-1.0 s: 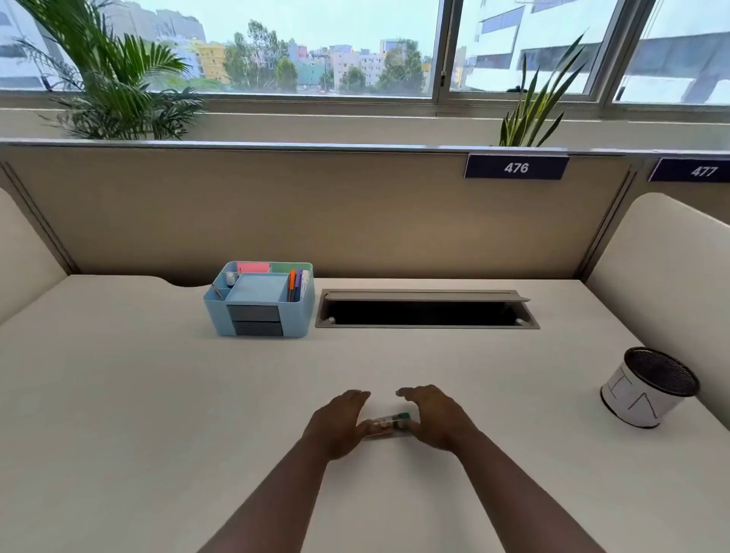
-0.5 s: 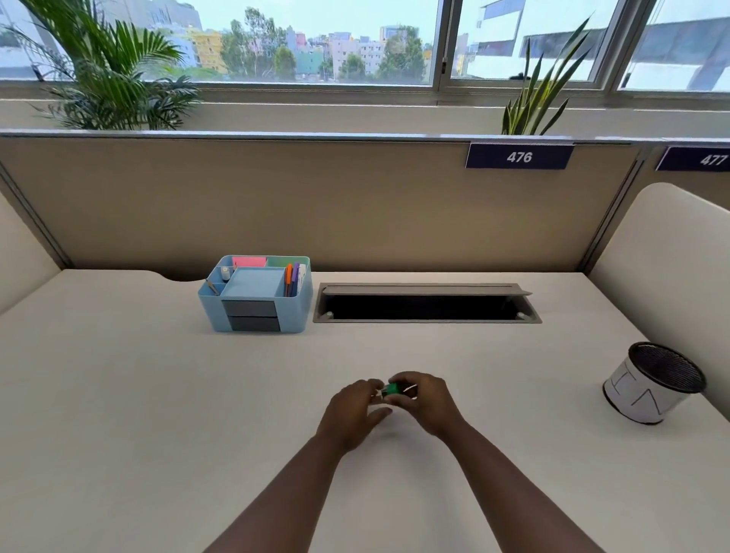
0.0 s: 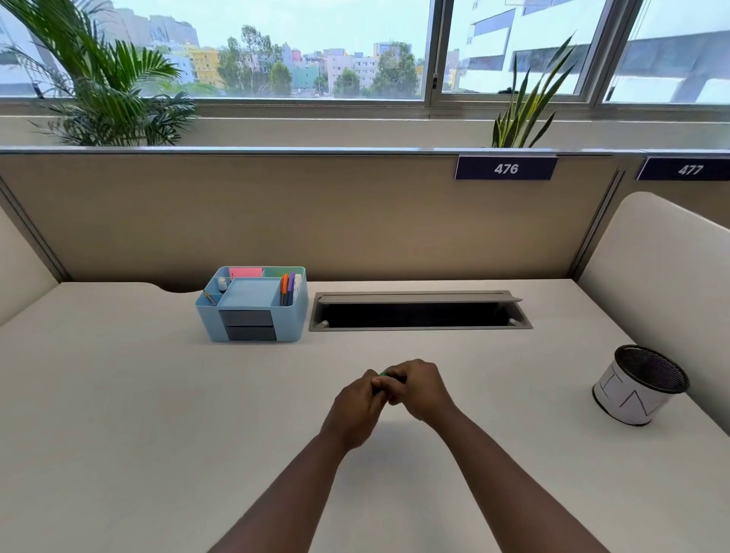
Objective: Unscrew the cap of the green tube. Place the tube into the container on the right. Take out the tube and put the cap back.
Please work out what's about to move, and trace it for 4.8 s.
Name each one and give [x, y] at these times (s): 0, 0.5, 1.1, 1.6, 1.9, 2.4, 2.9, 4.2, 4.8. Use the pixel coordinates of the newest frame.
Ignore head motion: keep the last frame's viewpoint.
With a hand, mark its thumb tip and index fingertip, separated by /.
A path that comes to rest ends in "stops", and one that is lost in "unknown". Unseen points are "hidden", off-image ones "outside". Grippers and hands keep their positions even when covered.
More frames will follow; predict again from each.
small clear tube: [377, 393] [379, 385] [364, 384] [379, 381] [426, 375] [575, 357] [690, 382] [666, 342] [481, 307]
green cap: [390, 382] [395, 368] [418, 412] [427, 430] stops
left hand: [386, 385]/[388, 394] [397, 385]/[383, 392] [378, 387]/[374, 378] [393, 387]/[384, 370] [438, 374]/[426, 353] [552, 369]/[532, 337] [619, 403]/[638, 363] [626, 372]/[614, 345] [490, 314]/[492, 306]
right hand: [374, 376]/[380, 391] [389, 374]/[392, 371] [410, 426]/[416, 413] [427, 439]/[430, 408] [448, 387]/[438, 383] [578, 377]/[574, 365] [692, 391]/[701, 383] [679, 357]/[678, 353] [492, 371]/[487, 366]

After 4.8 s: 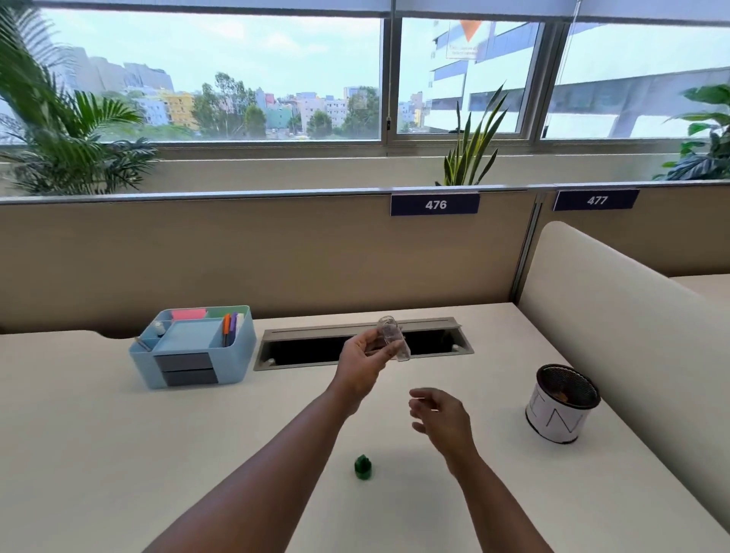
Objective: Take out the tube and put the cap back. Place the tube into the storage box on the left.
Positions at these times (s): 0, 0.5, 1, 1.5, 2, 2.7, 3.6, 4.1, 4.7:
small clear tube: [394, 339] [320, 346] [306, 356] [300, 352] [292, 355] [298, 364] [298, 372] [245, 371] [179, 338]
green cap: [363, 466] [350, 459] [333, 331] [302, 330] [297, 338] [316, 362] [310, 360] [268, 361] [199, 329]
left hand: [401, 345]/[404, 337] [327, 350]/[326, 339] [314, 363]/[315, 353] [309, 358]/[313, 349] [300, 362]/[307, 359] [315, 371]/[312, 347] [310, 381]/[313, 373] [186, 389]/[174, 364] [130, 385]/[128, 341]
right hand: [413, 401]/[410, 395] [359, 458]/[347, 451] [336, 320]/[336, 321] [303, 325]/[308, 325] [299, 340]/[291, 325] [309, 346]/[321, 363] [299, 367]/[300, 357] [261, 367]/[267, 355] [190, 332]/[199, 321]

